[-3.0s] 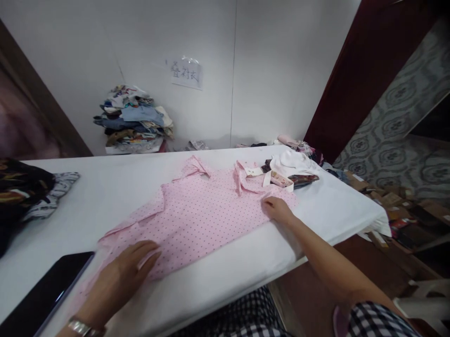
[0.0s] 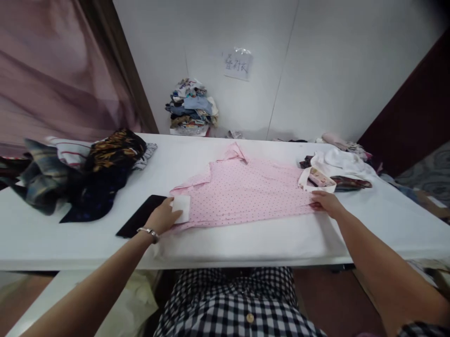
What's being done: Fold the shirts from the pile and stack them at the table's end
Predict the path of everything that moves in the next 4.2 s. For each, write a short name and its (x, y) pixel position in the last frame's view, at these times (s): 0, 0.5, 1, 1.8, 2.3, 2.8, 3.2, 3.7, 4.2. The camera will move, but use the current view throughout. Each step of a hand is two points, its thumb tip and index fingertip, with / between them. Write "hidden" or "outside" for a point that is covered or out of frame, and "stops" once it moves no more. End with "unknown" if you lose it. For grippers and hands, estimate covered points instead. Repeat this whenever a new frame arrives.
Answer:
pink dotted shirt with white collar: (239, 194) (240, 192) (239, 196) (231, 197) (234, 197) (228, 196) (236, 197) stops
right hand: (311, 199)/(310, 192) (303, 194)/(300, 188) (266, 179)/(264, 176) unknown

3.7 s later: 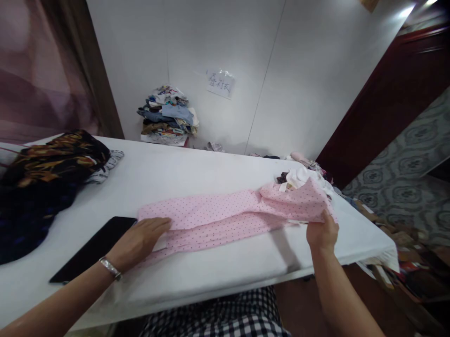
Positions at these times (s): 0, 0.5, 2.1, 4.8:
pink dotted shirt with white collar: (229, 217) (227, 218) (220, 223) (225, 216)
left hand: (156, 233)/(171, 225) (166, 242)/(168, 238) (192, 200)/(187, 193) (175, 203)/(162, 208)
right hand: (326, 208)/(327, 198) (328, 202)/(327, 195) (262, 193)/(258, 192) (286, 186)/(296, 188)

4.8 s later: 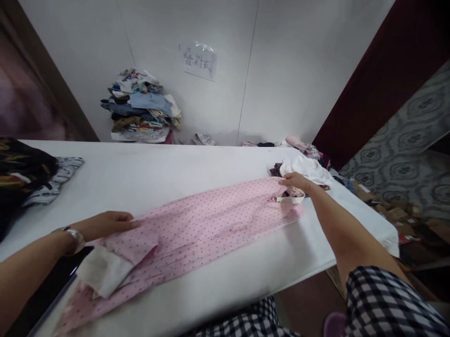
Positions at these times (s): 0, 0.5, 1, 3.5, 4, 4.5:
pink dotted shirt with white collar: (207, 229) (203, 234) (199, 234) (214, 216) (215, 218) (218, 217)
left hand: (142, 222)/(126, 229) (146, 218)/(131, 227) (145, 213)/(133, 222) (98, 217)/(94, 217) (99, 223)/(95, 210) (147, 225)/(156, 223)
right hand: (279, 183)/(290, 183) (275, 185)/(277, 188) (265, 190)/(265, 191) (247, 200)/(245, 194) (245, 198)/(246, 192) (246, 204)/(243, 202)

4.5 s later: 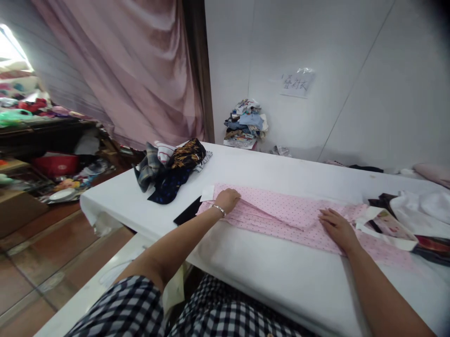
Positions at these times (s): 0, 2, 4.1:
pink dotted shirt with white collar: (288, 218) (281, 214) (267, 210)
right hand: (321, 221)/(318, 218) (321, 217)/(320, 211) (307, 201)/(308, 193)

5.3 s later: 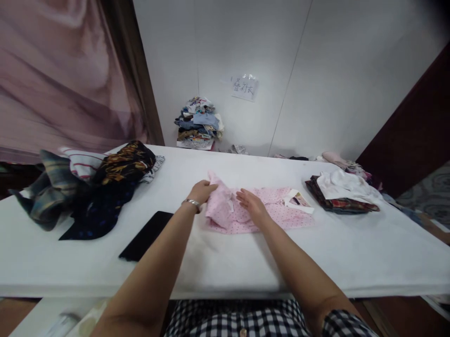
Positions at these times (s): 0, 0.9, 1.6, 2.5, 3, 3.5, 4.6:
pink dotted shirt with white collar: (255, 208) (262, 206) (265, 208) (265, 210) (272, 167) (253, 224) (254, 227)
left hand: (225, 185)/(223, 187) (244, 210)/(242, 201) (255, 213)/(251, 204) (270, 193)/(268, 182) unknown
right hand: (245, 191)/(240, 188) (269, 209)/(268, 201) (277, 209)/(277, 201) (282, 213)/(280, 216) (300, 178)/(296, 176) (283, 250)/(272, 237) (277, 242)/(275, 223)

